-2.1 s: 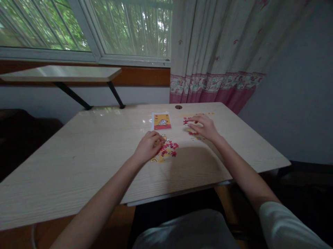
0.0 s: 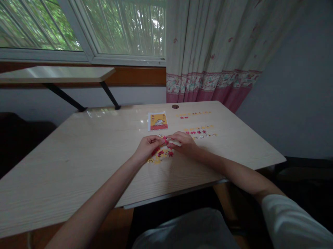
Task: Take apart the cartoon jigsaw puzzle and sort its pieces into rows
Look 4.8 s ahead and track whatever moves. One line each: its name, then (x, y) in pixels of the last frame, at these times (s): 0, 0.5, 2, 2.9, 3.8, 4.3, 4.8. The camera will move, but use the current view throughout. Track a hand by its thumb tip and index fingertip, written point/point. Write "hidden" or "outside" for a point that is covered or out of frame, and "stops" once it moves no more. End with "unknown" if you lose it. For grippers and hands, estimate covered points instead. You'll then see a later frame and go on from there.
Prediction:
red puzzle piece: (165, 139) (166, 141) (210, 130) hidden (209, 132) stops
left hand: (164, 141)/(163, 142) (165, 143)/(165, 144) (157, 140)/(157, 142) (159, 147)/(160, 146) (160, 154)/(162, 154) (164, 151)/(162, 151) (168, 145)/(165, 143)
right hand: (169, 146)/(167, 139) (169, 145)/(166, 140) (211, 132)/(210, 131) (191, 132)/(190, 133) (170, 152)/(170, 152) (169, 150)/(168, 150) (169, 145)/(170, 143)

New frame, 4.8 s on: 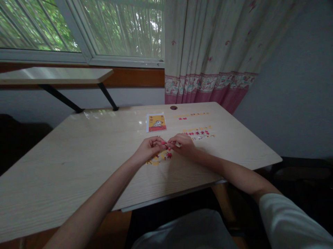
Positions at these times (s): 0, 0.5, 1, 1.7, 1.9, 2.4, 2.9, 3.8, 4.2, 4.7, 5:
red puzzle piece: (166, 144) (164, 141) (167, 144) (183, 125) (182, 125) (187, 119) stops
left hand: (167, 146)/(164, 145) (166, 144)/(164, 147) (165, 144)/(163, 146) (147, 141)/(147, 142) (146, 141)/(145, 143) (146, 142)/(147, 144) (147, 143)/(147, 145) (155, 141)/(154, 141) (159, 140)/(159, 140) stops
right hand: (167, 146)/(169, 145) (166, 146)/(167, 142) (168, 146)/(167, 142) (185, 128)/(184, 123) (185, 128)/(183, 123) (188, 122)/(186, 118) (191, 119)/(190, 118) (168, 141)/(167, 139) (165, 142)/(163, 139) (165, 140)/(163, 139) (164, 144)/(163, 139)

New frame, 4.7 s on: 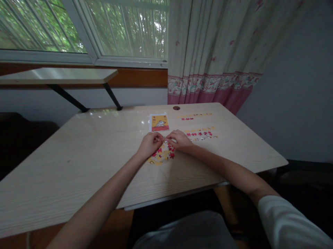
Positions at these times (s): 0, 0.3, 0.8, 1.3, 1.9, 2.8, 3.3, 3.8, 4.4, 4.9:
yellow puzzle piece: (164, 138) (166, 141) (171, 136) (167, 143) (178, 131) (176, 118) stops
left hand: (163, 140)/(162, 141) (164, 140)/(163, 139) (163, 140)/(160, 136) (166, 143)/(164, 140) (162, 141)/(161, 140) (161, 145)/(163, 145) (161, 145)/(163, 145) (159, 145)/(162, 145) (159, 146)/(162, 147) (165, 145)/(165, 145)
right hand: (167, 141)/(166, 140) (166, 144)/(166, 139) (172, 140)/(171, 135) (168, 147)/(169, 142) (178, 134)/(178, 129) (178, 119)/(178, 116) (176, 118)/(176, 116) (173, 143)/(171, 140) (170, 147)/(169, 145) (169, 141)/(170, 142)

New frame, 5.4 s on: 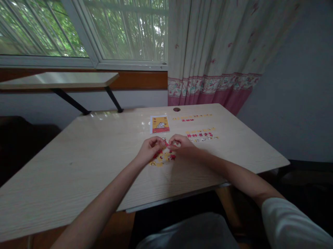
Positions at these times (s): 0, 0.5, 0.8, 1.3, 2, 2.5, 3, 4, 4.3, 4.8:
red puzzle piece: (167, 145) (165, 146) (176, 129) (179, 129) (181, 121) stops
red puzzle piece: hidden hidden (175, 147) (175, 147) (175, 147) (175, 147) (175, 147) (168, 142) (168, 145) (181, 125)
left hand: (165, 144)/(164, 145) (165, 145)/(164, 147) (163, 143)/(162, 144) (155, 143)/(155, 144) (156, 144)/(156, 145) (156, 144)/(156, 145) (159, 146)/(159, 147) (167, 145)/(165, 148) stops
right hand: (168, 147)/(169, 146) (167, 150)/(166, 144) (176, 135)/(175, 129) (180, 133)/(178, 127) (181, 123)/(181, 121) (181, 122)/(180, 120) (177, 148)/(174, 146) (168, 144)/(168, 141) (168, 148)/(167, 143) (182, 129)/(180, 125)

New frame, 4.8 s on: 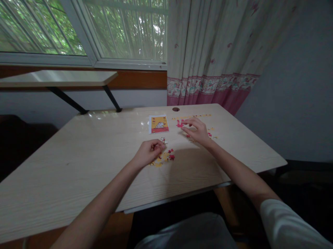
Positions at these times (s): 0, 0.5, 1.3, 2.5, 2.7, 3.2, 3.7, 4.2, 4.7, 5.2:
white puzzle piece with black lines: hidden hidden hidden hidden (167, 146) (165, 142) (165, 141) (173, 134) (207, 129) (220, 136)
left hand: (165, 147)/(164, 149) (164, 148)/(164, 150) (152, 143)/(151, 144) (164, 147)/(164, 145) (165, 147)/(164, 145) (163, 146)/(163, 146) (163, 142)/(162, 142) (153, 140)/(155, 140) (167, 145)/(168, 140) (165, 144)/(167, 140)
right hand: (181, 129)/(180, 125) (183, 129)/(182, 124) (176, 123)/(176, 121) (171, 146)/(170, 146) (168, 149)/(169, 146) (166, 146)/(165, 143) (166, 144)/(165, 138) (173, 137)/(172, 132) (209, 131)/(208, 129) (222, 138)/(220, 136)

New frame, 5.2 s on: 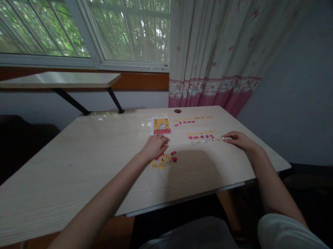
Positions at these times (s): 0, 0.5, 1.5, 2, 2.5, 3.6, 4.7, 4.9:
white puzzle piece with red marks: (166, 142) (168, 141) (170, 136) (170, 139) (173, 136) (187, 145) hidden hidden
left hand: (168, 145)/(169, 142) (166, 143)/(166, 143) (171, 139)/(168, 137) (170, 139)/(167, 138) (156, 135)/(157, 132) (156, 142)/(158, 143) (170, 145)/(170, 146) (168, 143)/(169, 145)
right hand: (225, 140)/(223, 138) (218, 136)/(217, 133) (171, 142)/(172, 137) (171, 143)/(171, 138) (175, 140)/(174, 134) (188, 146)/(187, 142) (173, 143)/(174, 145) (172, 145)/(173, 140)

